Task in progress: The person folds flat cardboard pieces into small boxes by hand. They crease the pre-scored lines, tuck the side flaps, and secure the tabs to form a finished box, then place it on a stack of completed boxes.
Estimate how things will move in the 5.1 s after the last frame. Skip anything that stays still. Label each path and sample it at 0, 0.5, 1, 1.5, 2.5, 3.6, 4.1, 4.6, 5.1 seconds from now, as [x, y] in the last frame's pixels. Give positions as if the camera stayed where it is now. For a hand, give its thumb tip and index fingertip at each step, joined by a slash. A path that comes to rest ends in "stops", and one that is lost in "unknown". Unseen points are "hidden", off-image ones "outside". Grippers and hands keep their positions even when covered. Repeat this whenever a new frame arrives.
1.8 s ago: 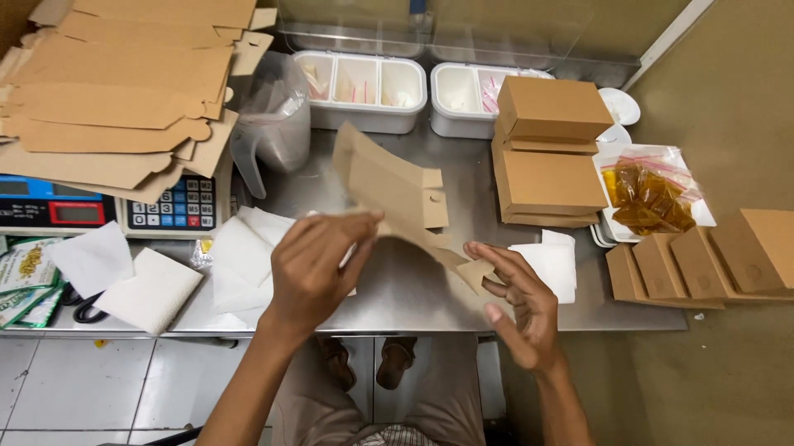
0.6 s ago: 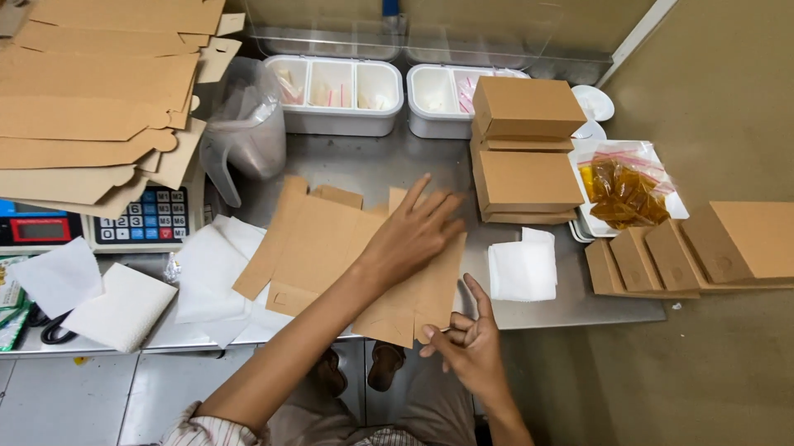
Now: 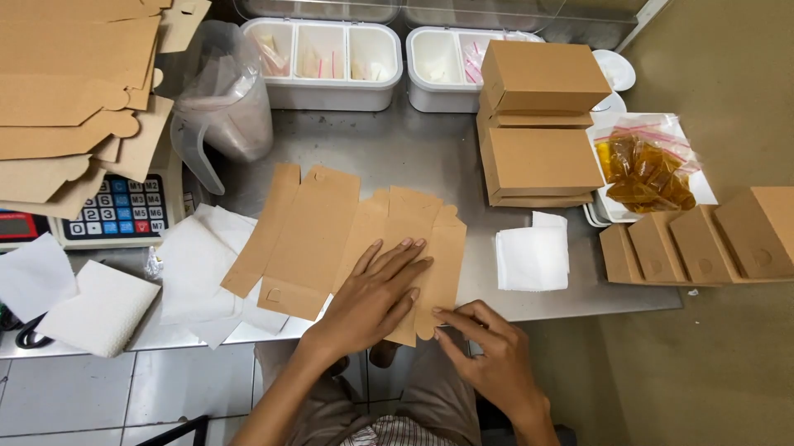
left hand: [417, 292]/[431, 261] [419, 308]/[429, 260] [424, 293]/[421, 242] [415, 282]/[418, 241] [418, 281]/[419, 244] [417, 281]/[417, 243] [419, 281]/[420, 244] [418, 278]/[420, 243] [421, 309]/[431, 281]
right hand: [438, 330]/[434, 309] [438, 306]/[446, 284] [445, 311]/[450, 281] [429, 301]/[442, 264] [443, 310]/[450, 275] [431, 303]/[435, 273] [438, 307]/[442, 278] [427, 298]/[433, 270] [446, 283]/[434, 270]

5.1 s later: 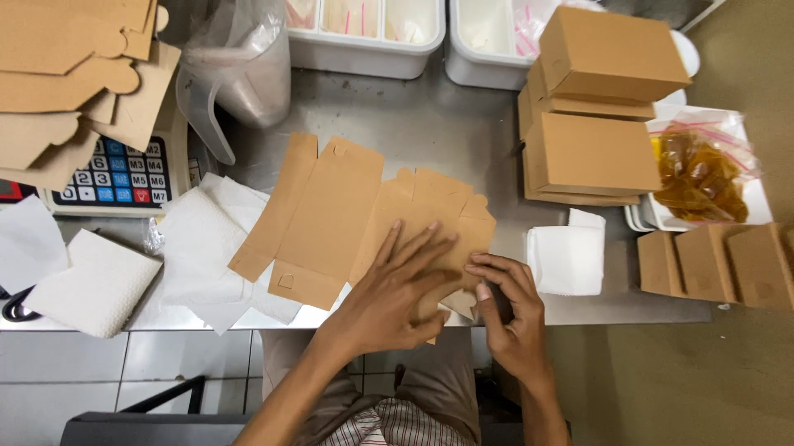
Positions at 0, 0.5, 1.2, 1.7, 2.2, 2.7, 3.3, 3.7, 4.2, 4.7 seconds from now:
brown cardboard box blank: [370, 232] [372, 223] [634, 182] [426, 254] [420, 244] [421, 243] [419, 218] [418, 217] stops
left hand: [446, 311]/[459, 281] [478, 267]/[482, 258] [699, 119]/[707, 153] [397, 349]/[393, 345] [350, 352]/[383, 319] [387, 346]/[386, 320] [425, 350]/[450, 308] [441, 352]/[449, 322] [442, 343]/[449, 313] [437, 330]/[445, 316]
right hand: [477, 286]/[464, 270] [492, 263]/[501, 231] [573, 188]/[571, 218] [513, 303]/[483, 286] [501, 324]/[481, 321] [502, 320]/[489, 317] [461, 307]/[457, 291] [463, 311]/[454, 289] [454, 320]/[452, 290] [453, 292]/[452, 272]

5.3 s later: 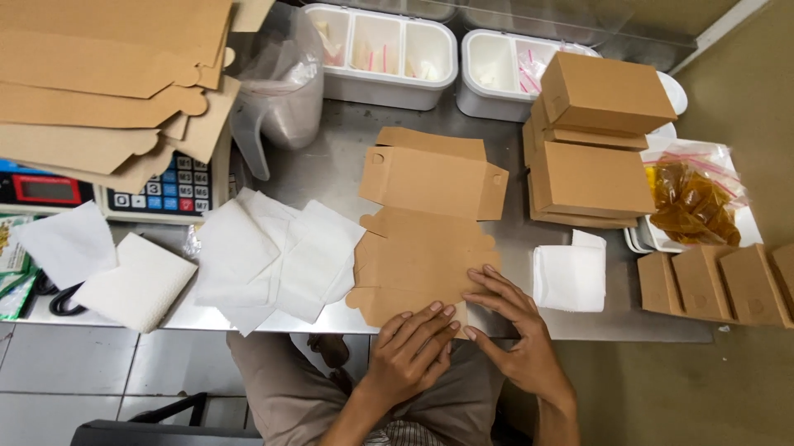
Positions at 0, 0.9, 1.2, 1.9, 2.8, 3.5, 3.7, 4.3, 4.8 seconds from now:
brown cardboard box blank: [427, 228] [430, 229] [435, 237] [463, 266] [436, 247] [429, 237] [427, 232] [427, 231] [419, 232]
left hand: [448, 339]/[458, 323] [428, 347]/[434, 318] [400, 337]/[415, 315] [436, 282]/[453, 274] [459, 338]/[461, 300] [457, 297]/[460, 286] [466, 297]/[474, 288] [455, 290]/[467, 285] [455, 294]/[466, 293]
right hand: [465, 328]/[460, 297] [474, 308]/[455, 291] [480, 329]/[472, 316] [519, 334]/[535, 312] [490, 308]/[503, 274] [505, 347]/[493, 301] [499, 324]/[497, 310] [501, 305]/[504, 299] [481, 308]/[484, 306]

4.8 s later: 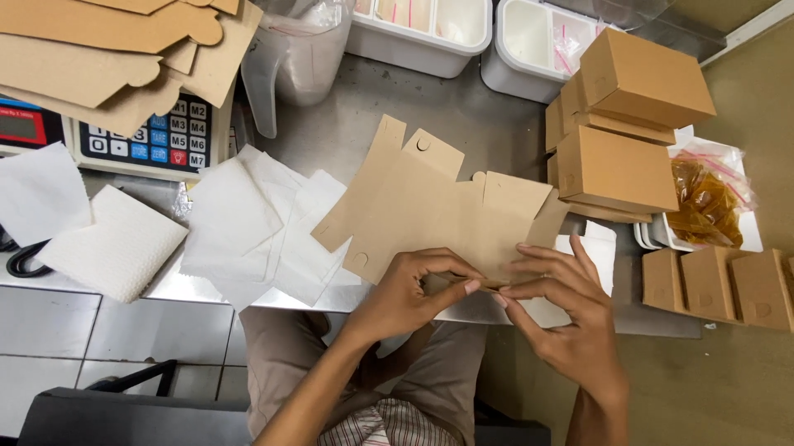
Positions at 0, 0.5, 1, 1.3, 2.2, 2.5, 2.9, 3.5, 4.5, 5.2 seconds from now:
brown cardboard box blank: [440, 213] [435, 213] [435, 213] [434, 213] [441, 223] [450, 226] [461, 195] [472, 185] [442, 246] [441, 272]
left hand: [477, 283]/[487, 282] [477, 282]/[486, 284] [478, 284]/[488, 284] [478, 290]/[490, 282] [476, 293]/[488, 283] [478, 316]/[494, 324] [451, 294]/[458, 302] [458, 265]/[481, 243] [512, 304]/[513, 286] [524, 309]/[527, 279]
right hand: [500, 298]/[505, 297] [489, 292]/[494, 240] [486, 294]/[490, 242] [490, 302]/[493, 253] [575, 275]/[579, 242] [582, 271]/[571, 233] [567, 270]/[586, 228] [537, 287]/[538, 283] [548, 303]/[555, 300] [560, 323]/[569, 288]

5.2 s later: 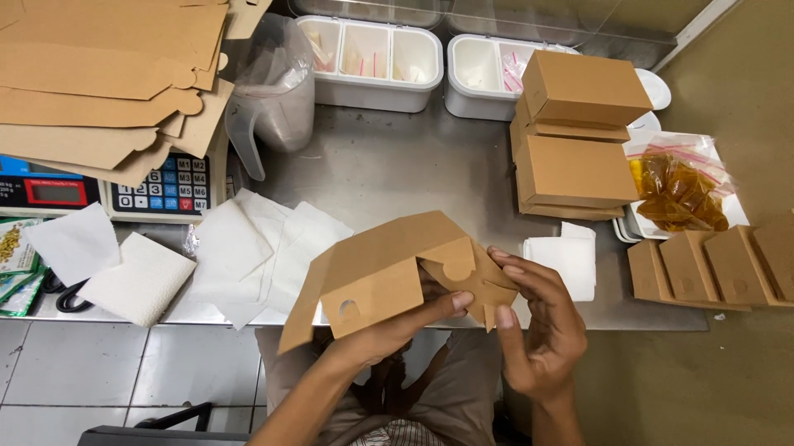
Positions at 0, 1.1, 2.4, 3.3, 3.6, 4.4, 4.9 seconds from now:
brown cardboard box blank: [395, 270] [416, 240] [398, 193] [393, 197] [394, 198] [402, 196] [454, 160]
left hand: [467, 295]/[476, 272] [443, 375]/[467, 304] [432, 235]/[428, 232] [433, 233]/[426, 237] [436, 234]/[428, 237] [443, 242]/[442, 231] [448, 238]/[457, 244]
right hand: [504, 306]/[507, 273] [527, 251]/[529, 260] [455, 223]/[466, 225] [449, 222]/[454, 227] [451, 220]/[456, 224] [495, 200]/[476, 194] [560, 201]/[522, 160]

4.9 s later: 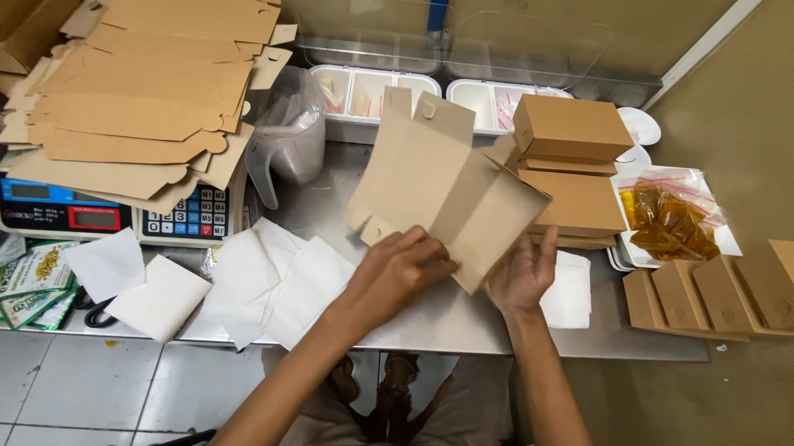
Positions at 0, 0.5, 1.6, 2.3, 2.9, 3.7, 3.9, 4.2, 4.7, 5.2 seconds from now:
brown cardboard box blank: [449, 192] [429, 180] [398, 217] [401, 228] [402, 227] [401, 235] [399, 240] [400, 236] [395, 232] [386, 236]
left hand: [443, 264]/[452, 270] [402, 251]/[413, 244] [456, 242]/[454, 227] [447, 258]/[442, 242] [436, 255]/[433, 240] [427, 251]/[426, 240] [411, 247]/[410, 239] [428, 238]/[424, 232] [442, 240]/[433, 235] [448, 242]/[436, 239]
right hand: [549, 231]/[514, 193] [481, 240]/[505, 189] [466, 252]/[466, 239] [462, 241]/[473, 248] [466, 242]/[476, 248] [460, 245]/[470, 251] [463, 245]/[471, 249] [451, 265]/[468, 225] [435, 258]/[452, 210] [433, 258]/[444, 218]

